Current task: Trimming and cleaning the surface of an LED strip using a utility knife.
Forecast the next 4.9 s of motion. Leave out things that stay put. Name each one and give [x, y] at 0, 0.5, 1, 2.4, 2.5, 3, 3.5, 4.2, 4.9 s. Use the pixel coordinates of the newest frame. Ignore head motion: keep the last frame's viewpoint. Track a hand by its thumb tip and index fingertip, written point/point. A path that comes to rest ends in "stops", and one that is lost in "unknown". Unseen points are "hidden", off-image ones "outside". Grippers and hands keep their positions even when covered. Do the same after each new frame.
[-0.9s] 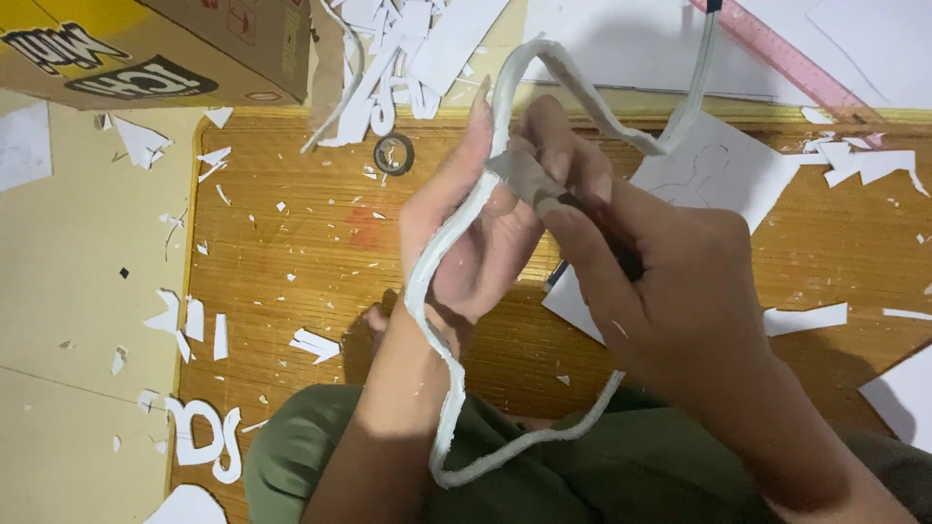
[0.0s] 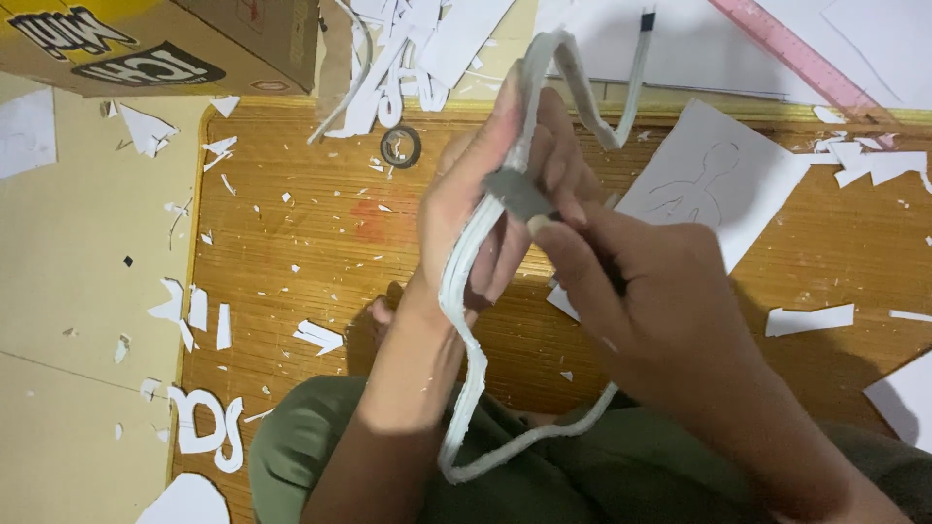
white bent LED strip: [469, 245] [473, 237] [476, 228] [487, 236] [486, 237] [503, 239] [550, 241] [562, 239] [522, 214]
orange and black utility knife: [585, 255] [562, 270] [582, 257] [569, 252] [568, 253] [579, 238] [653, 256] [620, 244] [655, 241]
left hand: [499, 102]/[550, 158] [483, 80]/[549, 148] [494, 81]/[569, 75] [470, 75]/[509, 78] [468, 78]/[508, 71] [455, 81]/[501, 153] [497, 89]/[532, 175] [579, 117]/[580, 175] [540, 124]/[573, 141]
right hand: [550, 242]/[544, 257] [527, 263]/[538, 288] [544, 247]/[550, 261] [529, 257]/[544, 230] [525, 256]/[547, 233] [578, 232]/[555, 221] [573, 238]/[571, 236] [574, 235]/[595, 213] [671, 159]/[613, 202]

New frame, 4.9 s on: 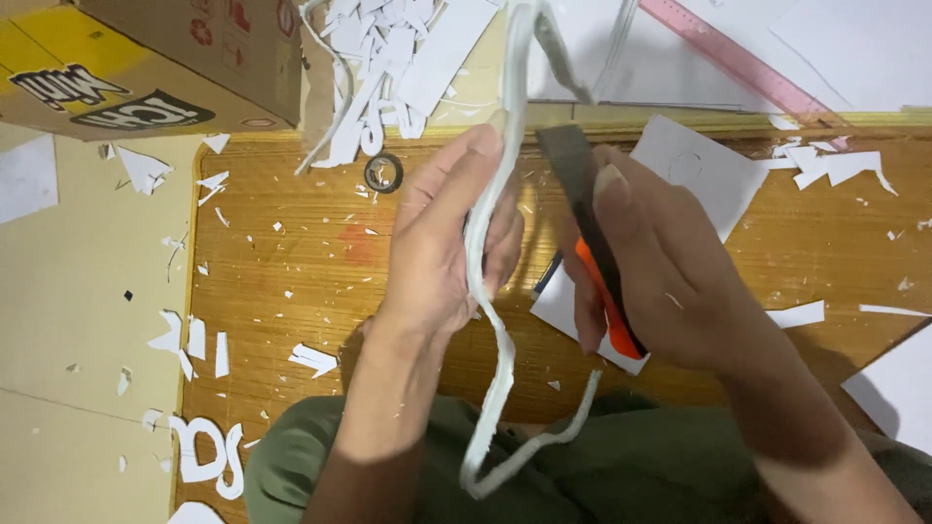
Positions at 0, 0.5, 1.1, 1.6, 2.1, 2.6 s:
orange and black utility knife: [600, 255] [557, 262] [553, 261] [542, 263] [545, 267] [536, 284]
left hand: [486, 153]/[517, 166] [483, 168]/[524, 173] [489, 158]/[533, 170] [495, 149]/[549, 116] [497, 149]/[528, 155] [479, 146]/[504, 175]
right hand: [604, 179]/[562, 220] [554, 220]/[556, 281] [550, 225]/[548, 301] [536, 222]/[519, 281] [538, 230]/[532, 287] [522, 227]/[533, 301]

